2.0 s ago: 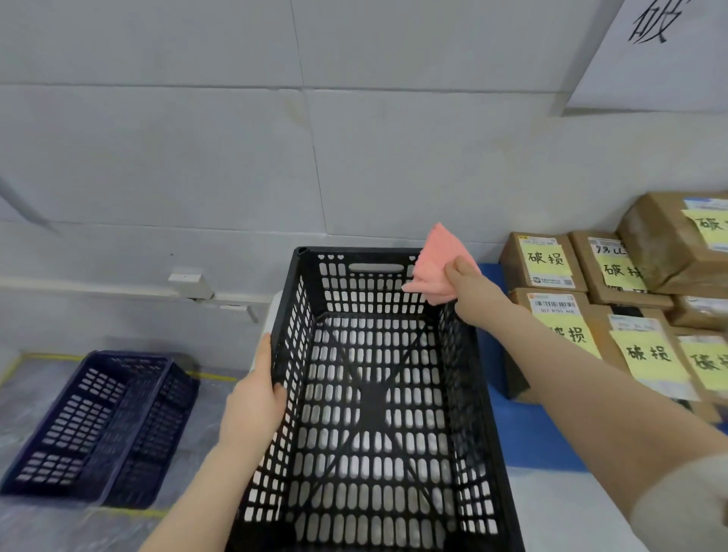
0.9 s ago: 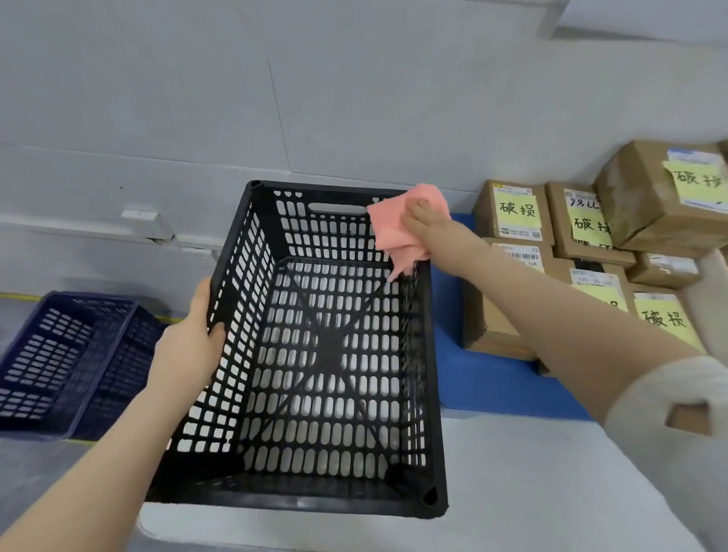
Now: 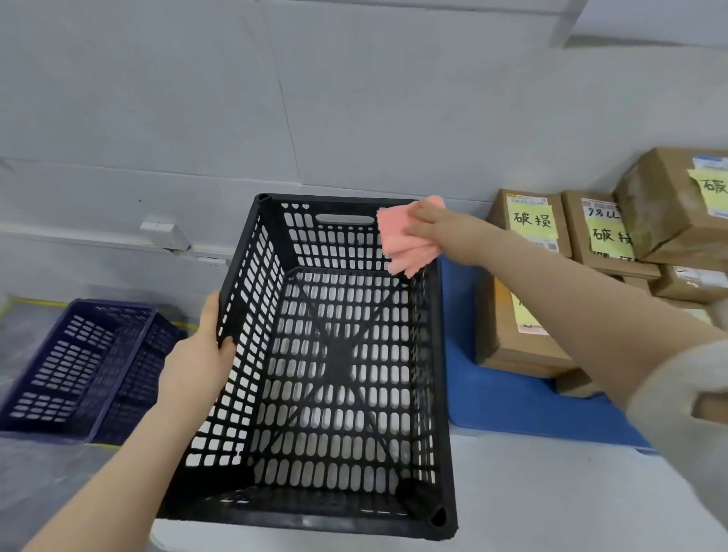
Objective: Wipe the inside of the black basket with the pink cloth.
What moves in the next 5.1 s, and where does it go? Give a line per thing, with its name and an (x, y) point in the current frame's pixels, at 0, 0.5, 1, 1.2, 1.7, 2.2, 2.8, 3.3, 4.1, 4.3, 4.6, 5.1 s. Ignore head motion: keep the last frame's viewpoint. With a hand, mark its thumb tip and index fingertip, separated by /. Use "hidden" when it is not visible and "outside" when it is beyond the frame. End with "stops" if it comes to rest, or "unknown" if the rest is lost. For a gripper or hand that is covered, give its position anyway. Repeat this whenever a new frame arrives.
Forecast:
black plastic basket: (337, 359) (333, 360) (334, 357) (335, 359) (333, 362) (316, 338) (316, 339) (322, 333) (321, 336) (321, 334) (322, 339) (306, 350)
pink cloth: (407, 236) (407, 244) (406, 252) (400, 239) (420, 460) (365, 353) (394, 446) (263, 453) (359, 438) (382, 434) (226, 480) (225, 212)
left hand: (227, 338)/(220, 288) (219, 344)/(217, 285) (223, 344)/(222, 288) (222, 343)/(221, 286) (232, 341)/(225, 286) (213, 386)/(202, 328) (214, 387)/(201, 329) (214, 391)/(205, 329) (212, 391)/(205, 330) (214, 391)/(207, 328) (207, 403)/(201, 334) (307, 468)/(298, 464)

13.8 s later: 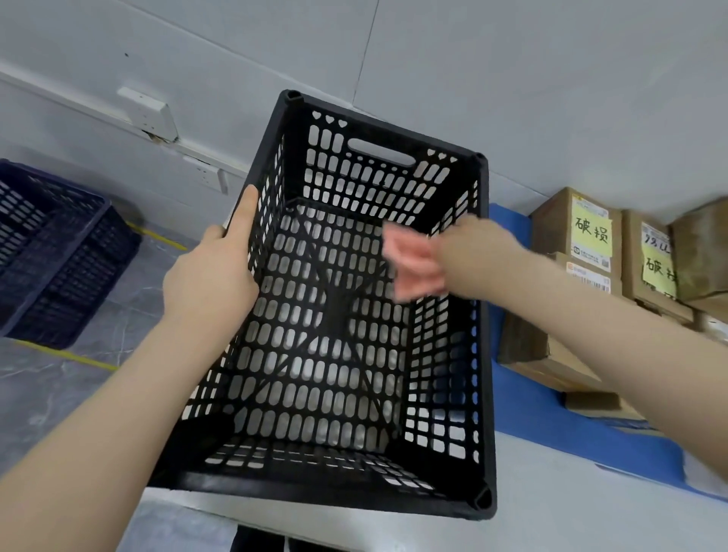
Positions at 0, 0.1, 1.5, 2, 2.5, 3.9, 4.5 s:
black plastic basket: (341, 310) (342, 307) (341, 308) (343, 309) (345, 311) (341, 271) (343, 275)
pink cloth: (412, 263) (419, 290) (403, 367) (399, 398) (394, 435) (336, 152) (343, 198)
right hand: (436, 271)/(427, 236) (420, 319)/(414, 279) (378, 395)/(387, 381) unknown

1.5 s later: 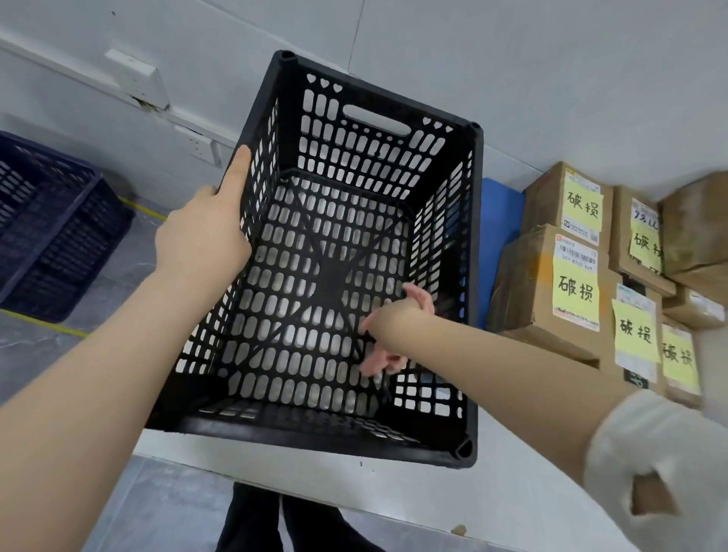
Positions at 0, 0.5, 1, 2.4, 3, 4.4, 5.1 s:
black plastic basket: (332, 273) (334, 274) (336, 275) (332, 234) (334, 238) (332, 255) (335, 261)
pink cloth: (392, 336) (388, 363) (382, 396) (330, 118) (337, 170) (441, 138) (414, 162)
left hand: (230, 230)/(241, 141) (233, 227)/(242, 142) (232, 227)/(240, 138) (231, 237)/(227, 132) (231, 230)/(224, 130) (229, 230)/(234, 135) (231, 229)/(238, 134)

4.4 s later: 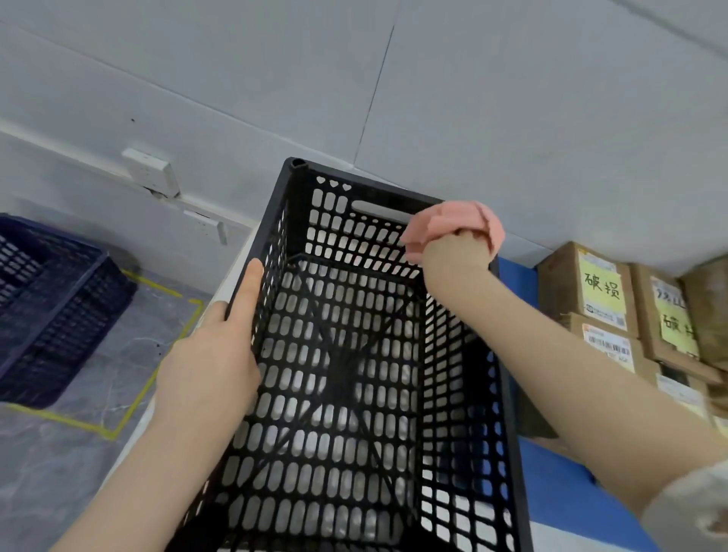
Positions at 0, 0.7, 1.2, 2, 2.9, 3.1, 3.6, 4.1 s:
black plastic basket: (347, 370) (350, 377) (355, 380) (364, 393) (363, 386) (365, 386) (366, 385) (373, 400)
pink cloth: (450, 228) (424, 252) (420, 304) (421, 368) (422, 468) (398, 473) (396, 518) (391, 533)
left hand: (234, 346)/(244, 252) (236, 346)/(248, 251) (244, 345)/(259, 253) (252, 348)/(270, 258) (253, 346)/(272, 260) (256, 343)/(272, 260) (254, 345)/(271, 258) (214, 455)/(253, 389)
right hand: (433, 257)/(430, 234) (415, 264)/(437, 243) (400, 338)/(393, 321) (408, 392)/(416, 375) (409, 528)/(412, 464) (406, 519)/(390, 508) outside/(396, 551) outside/(370, 528)

